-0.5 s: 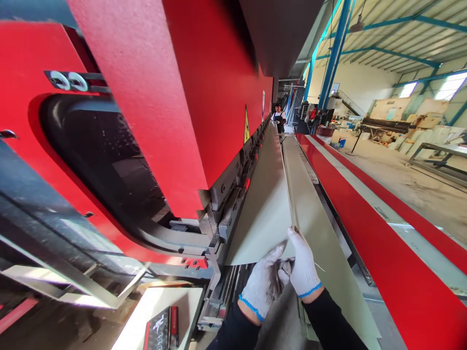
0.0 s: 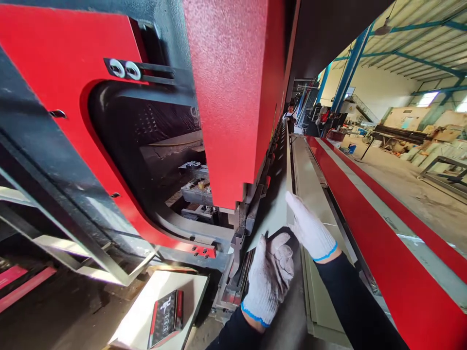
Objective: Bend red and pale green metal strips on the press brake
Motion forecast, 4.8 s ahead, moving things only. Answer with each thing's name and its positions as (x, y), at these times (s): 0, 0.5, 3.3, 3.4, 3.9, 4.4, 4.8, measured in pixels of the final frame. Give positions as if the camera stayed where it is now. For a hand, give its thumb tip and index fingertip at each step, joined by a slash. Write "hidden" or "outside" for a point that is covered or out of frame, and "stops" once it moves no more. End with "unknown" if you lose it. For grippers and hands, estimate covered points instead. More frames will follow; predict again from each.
long metal strip, red with pale green reverse: (279, 190) (273, 187) (311, 196) stops
long red metal strip: (358, 224) (358, 224) (358, 224) (358, 224) (364, 202) (370, 205) (371, 207)
left hand: (266, 235)/(278, 230) (265, 239)/(268, 236) (375, 299)/(361, 296) (409, 313)/(398, 308) (421, 284)/(428, 292) (450, 331)/(436, 332) (442, 332)/(429, 342)
right hand: (291, 224)/(281, 198) (300, 204)/(294, 201) outside outside outside outside outside

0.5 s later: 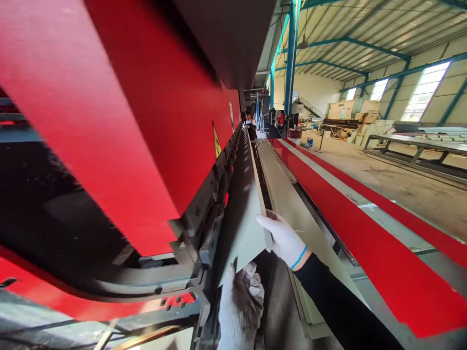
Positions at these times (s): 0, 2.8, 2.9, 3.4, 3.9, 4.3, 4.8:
long metal strip, red with pale green reverse: (247, 199) (286, 197) stops
long red metal strip: (336, 214) (336, 214) (336, 214) (332, 188) (336, 189) (337, 191) (331, 194)
left hand: (239, 264)/(244, 258) (355, 277)/(345, 278) (383, 276)/(375, 275) (385, 245)/(391, 250) (414, 276)/(405, 282) (409, 279)/(404, 292) (384, 253)/(384, 259)
right hand: (258, 218)/(256, 214) (423, 325)/(404, 310) (445, 343)/(425, 330) (466, 313)/(450, 310) outside/(461, 298) outside/(459, 289) (441, 239)/(433, 249)

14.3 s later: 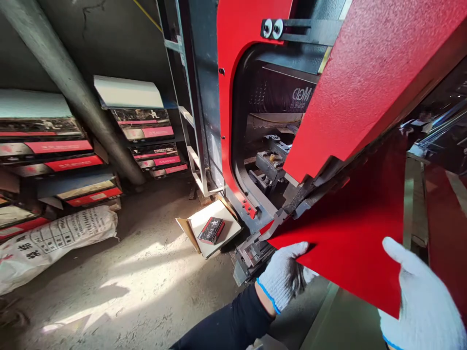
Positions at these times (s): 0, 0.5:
right hand: (375, 265)/(382, 241) (392, 247)/(368, 232)

